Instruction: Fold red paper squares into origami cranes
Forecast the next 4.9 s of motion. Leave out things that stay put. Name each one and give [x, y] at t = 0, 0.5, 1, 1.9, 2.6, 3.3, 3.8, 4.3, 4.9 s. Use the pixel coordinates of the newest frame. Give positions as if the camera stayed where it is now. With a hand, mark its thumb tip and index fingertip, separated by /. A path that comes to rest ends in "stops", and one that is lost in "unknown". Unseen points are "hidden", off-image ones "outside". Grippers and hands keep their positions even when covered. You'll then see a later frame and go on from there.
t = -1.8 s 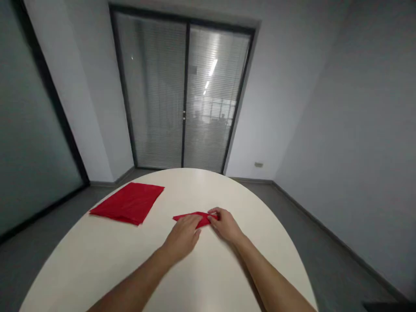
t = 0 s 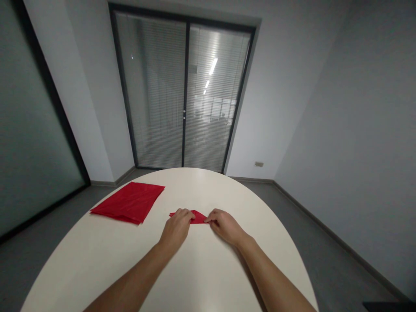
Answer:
partly folded red paper crane: [196, 217] [196, 216] [200, 222] [204, 221] [207, 217] [207, 217] [212, 211] [205, 213] [203, 215]
left hand: [188, 220]/[195, 221] [194, 223]/[196, 225] [195, 226]/[201, 226] [194, 228]/[205, 227] [195, 225]/[200, 225] [197, 229]/[202, 227] [197, 231]/[204, 222] [195, 227]/[202, 224] [191, 222]/[192, 226]
right hand: [214, 223]/[203, 223] [209, 235]/[202, 239] [211, 228]/[199, 225] [209, 229]/[203, 218] [211, 216]/[208, 221] [211, 214]/[209, 215] [201, 226]/[198, 212] [206, 223]/[206, 209] [205, 222]/[206, 207]

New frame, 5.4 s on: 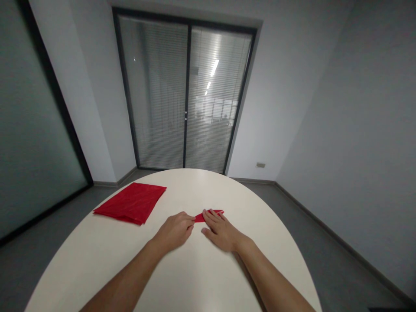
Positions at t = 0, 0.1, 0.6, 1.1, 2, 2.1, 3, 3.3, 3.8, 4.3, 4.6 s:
partly folded red paper crane: [203, 217] [202, 217] [206, 213] [202, 218] [202, 222] [203, 222] [202, 224] [202, 220] [202, 207] [201, 213] [200, 212]
left hand: [192, 224]/[197, 226] [190, 225]/[196, 227] [184, 216]/[189, 217] [193, 223]/[197, 224] [194, 223]/[196, 223] [194, 222]/[195, 224] [196, 223]/[199, 223] [193, 218]/[196, 219] [199, 210]/[197, 210] [203, 213]/[199, 208] [202, 213]/[199, 205]
right hand: [202, 230]/[201, 213] [203, 228]/[203, 212] [208, 224]/[209, 210] [209, 221]/[203, 218] [210, 220]/[202, 219] [211, 220]/[202, 219] [206, 222]/[201, 218] [206, 219]/[205, 208] [203, 213]/[204, 204] [203, 213]/[208, 213] [202, 214]/[203, 211]

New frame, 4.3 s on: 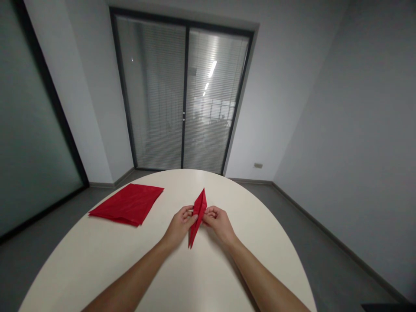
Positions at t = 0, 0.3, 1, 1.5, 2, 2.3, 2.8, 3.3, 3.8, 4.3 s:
partly folded red paper crane: [198, 213] [197, 213] [198, 212] [198, 224] [198, 227] [198, 228] [197, 225] [196, 225] [201, 228] [201, 228]
left hand: [200, 213]/[196, 209] [199, 213]/[196, 206] [200, 212]/[195, 210] [193, 225]/[196, 215] [195, 228]/[199, 225] [195, 230]/[199, 221] [194, 228]/[196, 218] [198, 239]/[197, 218] [200, 234]/[200, 215] [196, 226]/[196, 214]
right hand: [200, 214]/[205, 213] [199, 215]/[200, 212] [201, 213]/[204, 210] [202, 223]/[202, 220] [202, 226]/[195, 218] [202, 229]/[197, 213] [202, 241]/[196, 220] [202, 243]/[195, 226] [205, 229]/[202, 223] [204, 230]/[203, 210]

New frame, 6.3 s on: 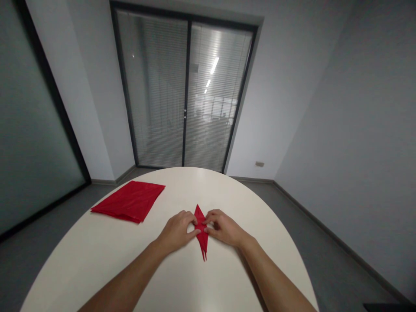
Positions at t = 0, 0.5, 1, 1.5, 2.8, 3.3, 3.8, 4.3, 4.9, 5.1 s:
partly folded red paper crane: [202, 229] [201, 229] [201, 229] [203, 231] [203, 216] [202, 229] [199, 222] [199, 218] stops
left hand: [198, 230]/[197, 228] [198, 232]/[197, 217] [199, 234]/[198, 215] [199, 236]/[202, 212] [192, 214]/[197, 214] [193, 227]/[199, 227] [195, 229]/[199, 229] [195, 220]/[193, 226] [193, 219]/[192, 224] [193, 219]/[191, 221]
right hand: [205, 230]/[203, 228] [203, 224]/[201, 216] [204, 223]/[202, 214] [203, 226]/[201, 210] [205, 214]/[204, 212] [205, 226]/[201, 226] [205, 228]/[203, 229] [202, 222]/[204, 228] [201, 219]/[205, 226] [201, 218]/[205, 225]

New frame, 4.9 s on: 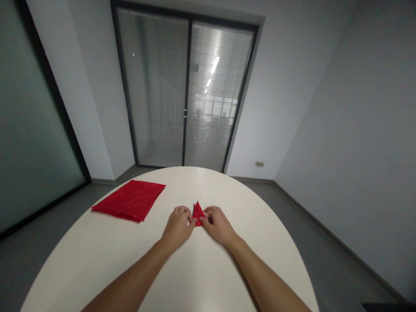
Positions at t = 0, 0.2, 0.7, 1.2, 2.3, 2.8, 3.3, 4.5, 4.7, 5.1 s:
right hand: [201, 218]/[205, 225] [201, 218]/[205, 224] [201, 220]/[193, 216] [202, 220]/[193, 216] [205, 218]/[201, 212] [206, 218]/[201, 214] [207, 221]/[199, 218] [210, 224]/[202, 223] [208, 227]/[202, 220] [206, 226]/[202, 220]

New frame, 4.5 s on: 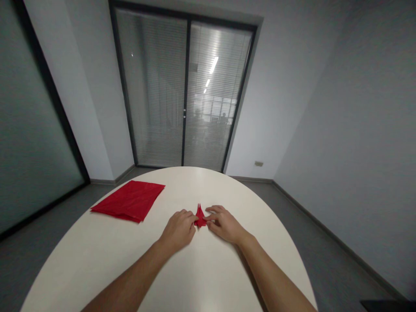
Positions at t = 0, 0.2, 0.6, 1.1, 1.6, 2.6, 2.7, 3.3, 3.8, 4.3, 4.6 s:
left hand: [191, 224]/[199, 223] [193, 224]/[199, 222] [195, 223]/[199, 220] [195, 224]/[200, 221] [195, 222]/[201, 221] [198, 217]/[195, 204] [198, 216]/[195, 204] [199, 215]/[197, 213] [199, 213]/[196, 214] [199, 215]/[199, 210] [197, 215]/[200, 209]
right hand: [209, 223]/[202, 222] [208, 227]/[201, 219] [206, 226]/[202, 219] [207, 216]/[204, 217] [207, 218]/[204, 216] [205, 212]/[207, 208] [205, 212]/[206, 208] [203, 216]/[202, 212] [204, 218]/[203, 209] [204, 217]/[201, 211] [204, 216]/[200, 212]

